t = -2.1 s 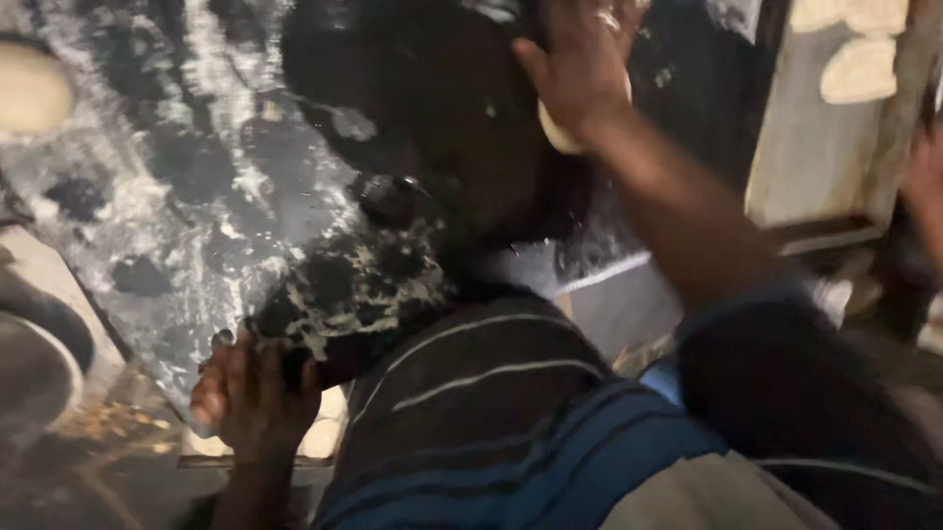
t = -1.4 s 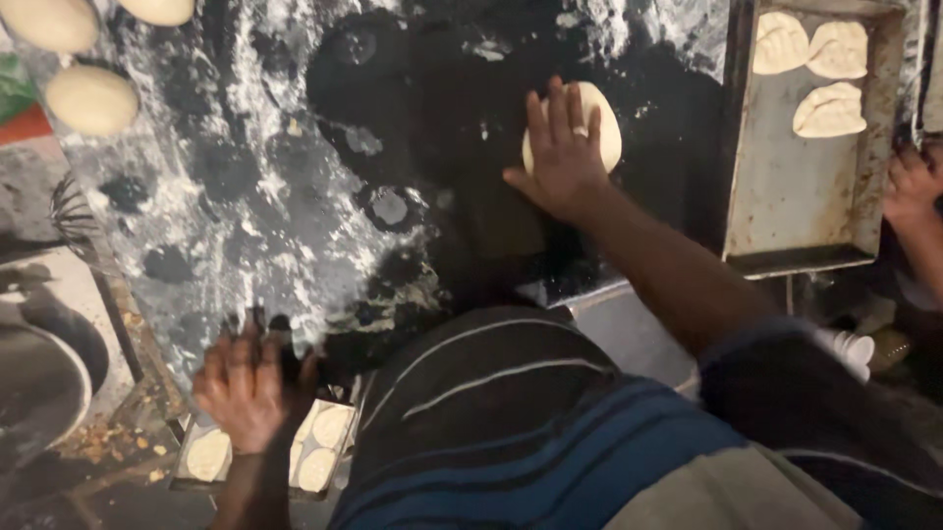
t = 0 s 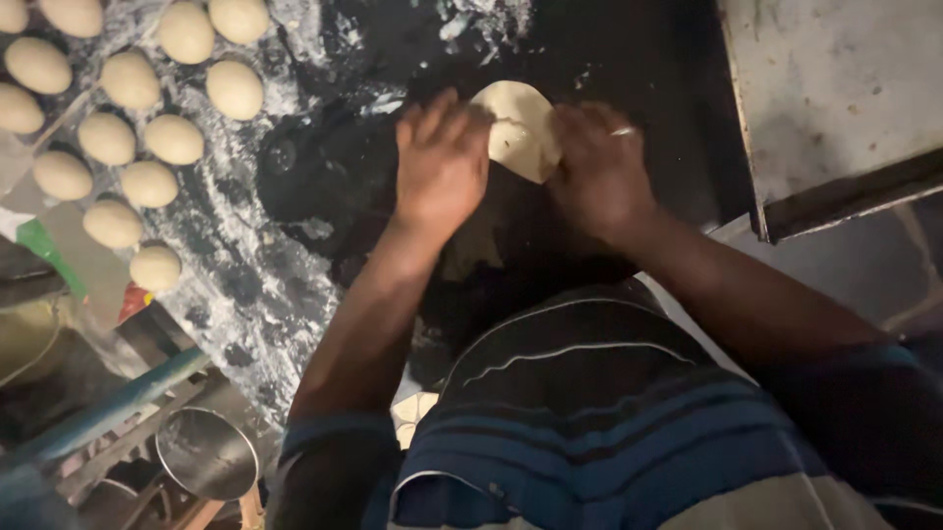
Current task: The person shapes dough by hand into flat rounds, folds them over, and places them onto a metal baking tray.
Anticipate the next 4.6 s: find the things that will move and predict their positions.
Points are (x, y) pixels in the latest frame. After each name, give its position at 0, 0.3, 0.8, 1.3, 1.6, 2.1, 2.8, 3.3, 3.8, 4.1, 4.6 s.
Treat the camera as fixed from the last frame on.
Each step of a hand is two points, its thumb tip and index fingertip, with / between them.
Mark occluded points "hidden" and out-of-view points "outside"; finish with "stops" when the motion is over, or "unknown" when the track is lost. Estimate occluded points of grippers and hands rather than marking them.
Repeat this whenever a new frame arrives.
dough piece: (514, 130) (505, 125) (515, 124) (650, 79) (734, 33) (677, 22) stops
dough piece: (155, 268) (155, 268) (155, 268) (155, 268) (155, 268) (155, 268) (76, 302) (213, 275) (203, 172) (185, 238) (205, 234)
left hand: (491, 145)/(495, 106) (517, 206)/(494, 120) (468, 99)/(470, 83) (562, 104)/(563, 67) (665, 62)/(652, 18) (314, 251)/(298, 240) (87, 303)/(108, 287) (239, 364)/(207, 335) (244, 427)/(215, 419) (235, 435)/(210, 426) (233, 435)/(210, 426)
right hand: (547, 172)/(550, 120) (504, 229)/(512, 142) (536, 135)/(550, 115) (699, 66)/(720, 42) (765, 2)/outside (797, 156)/(805, 136) (757, 307)/(768, 298) (380, 295)/(353, 271) (255, 144)/(248, 132) (221, 189)/(199, 161) (240, 178)/(212, 163)

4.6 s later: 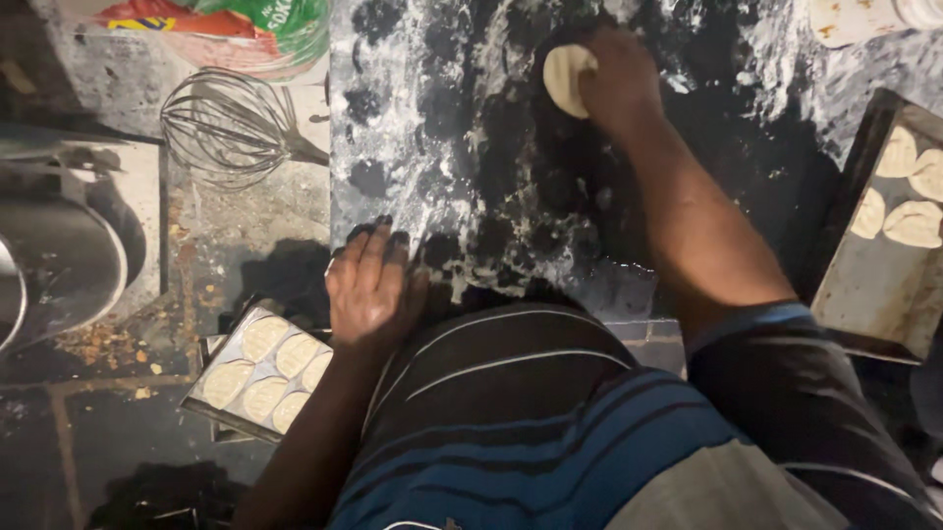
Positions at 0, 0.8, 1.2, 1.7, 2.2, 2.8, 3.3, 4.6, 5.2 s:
dough piece: (572, 79) (679, 136) (729, 162) (725, 209) (747, 202) (741, 203) (771, 180) (798, 189) (851, 301)
left hand: (422, 272)/(404, 246) (440, 271)/(424, 253) (453, 284)/(430, 267) (438, 284)/(418, 271) (448, 283)/(430, 267) (567, 268)/(564, 237) (678, 211)/(687, 204) (726, 157)/(731, 151) (746, 269)/(763, 250)

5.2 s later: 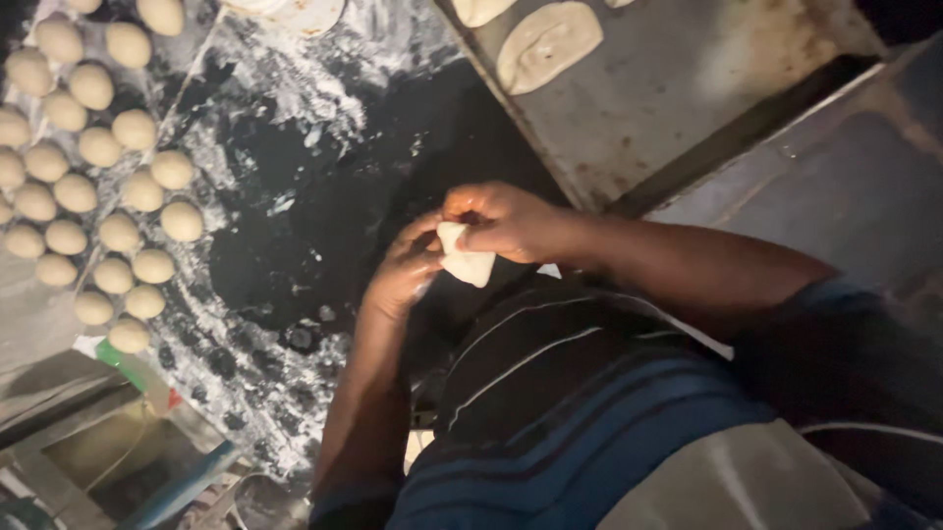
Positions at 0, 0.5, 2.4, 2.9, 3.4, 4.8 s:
dough piece: (466, 253) (574, 150) (535, 82) stops
dough piece: (183, 221) (183, 221) hidden (344, 294) (347, 311) (305, 272)
left hand: (444, 259)/(450, 214) (524, 162)/(518, 153) unknown
right hand: (466, 246)/(452, 235) (615, 116)/(610, 105) (627, 282)/(626, 276) (355, 312)/(332, 304) (369, 378)/(321, 332) (285, 293)/(269, 308)

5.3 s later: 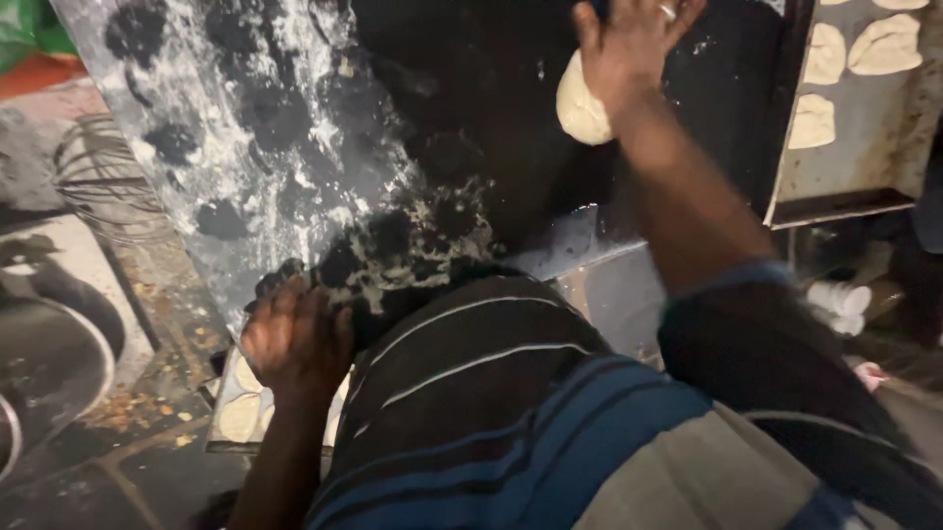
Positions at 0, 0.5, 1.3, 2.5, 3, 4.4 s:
dough piece: (589, 97) (599, 112) (613, 134) (731, 53) (733, 56) outside
left hand: (346, 306)/(319, 288) (349, 313)/(324, 295) (357, 314)/(329, 304) (604, 85)/(600, 77) (623, 148)/(596, 77) (808, 134)/(812, 111)

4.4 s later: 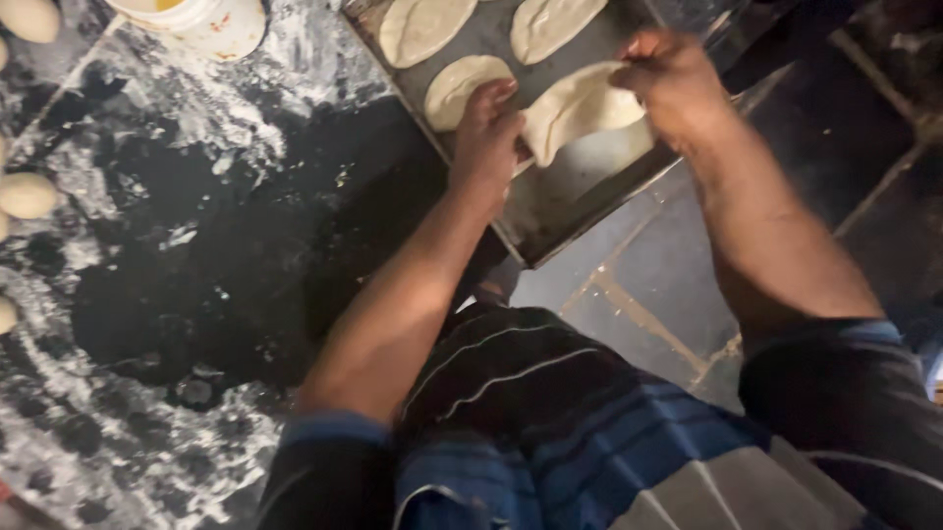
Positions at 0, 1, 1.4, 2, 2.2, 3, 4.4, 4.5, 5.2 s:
dough piece: (582, 106) (470, 166) (426, 189) stops
dough piece: hidden outside (12, 520) (180, 469) (130, 495) (121, 393) (81, 315) (87, 307) (161, 381)
left hand: (517, 121)/(509, 88) (2, 398)/(19, 381) (47, 466)/(47, 445) outside outside outside outside outside outside
right hand: (607, 81)/(610, 68) (612, 212)/(611, 208) (572, 298)/(566, 270) (232, 403)/(216, 407) (202, 432)/(180, 441) (136, 365)/(124, 345) (116, 288)/(82, 289) (111, 280)/(76, 277) (100, 335)/(68, 331)

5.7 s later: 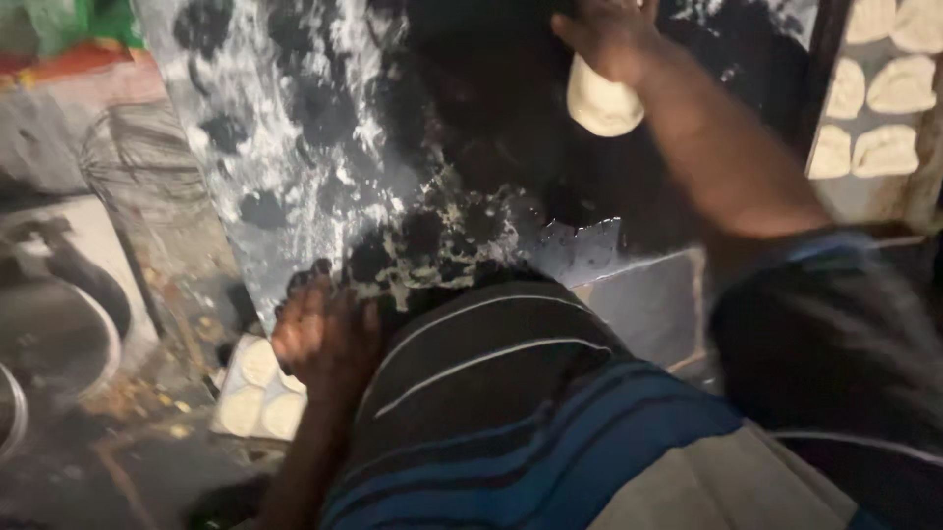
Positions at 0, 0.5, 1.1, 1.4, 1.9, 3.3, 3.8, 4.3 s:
dough piece: (606, 91) (591, 105) (597, 93) (602, 98) (596, 118) (584, 122) (646, 189) (745, 246)
left hand: (374, 308)/(350, 294) (371, 303)/(350, 290) (374, 294)/(351, 287) (486, 260)/(472, 222) (577, 144)/(597, 133) (606, 96)/(603, 94) (662, 164)/(672, 150) (750, 241)/(753, 219)
right hand: (561, 21)/outside (555, 103)/(579, 36) (526, 86)/(564, 13) (539, 139)/(572, 80) (607, 176)/(608, 159) (624, 137)/(627, 124) (723, 211)/(720, 203) (801, 247)/(798, 237)

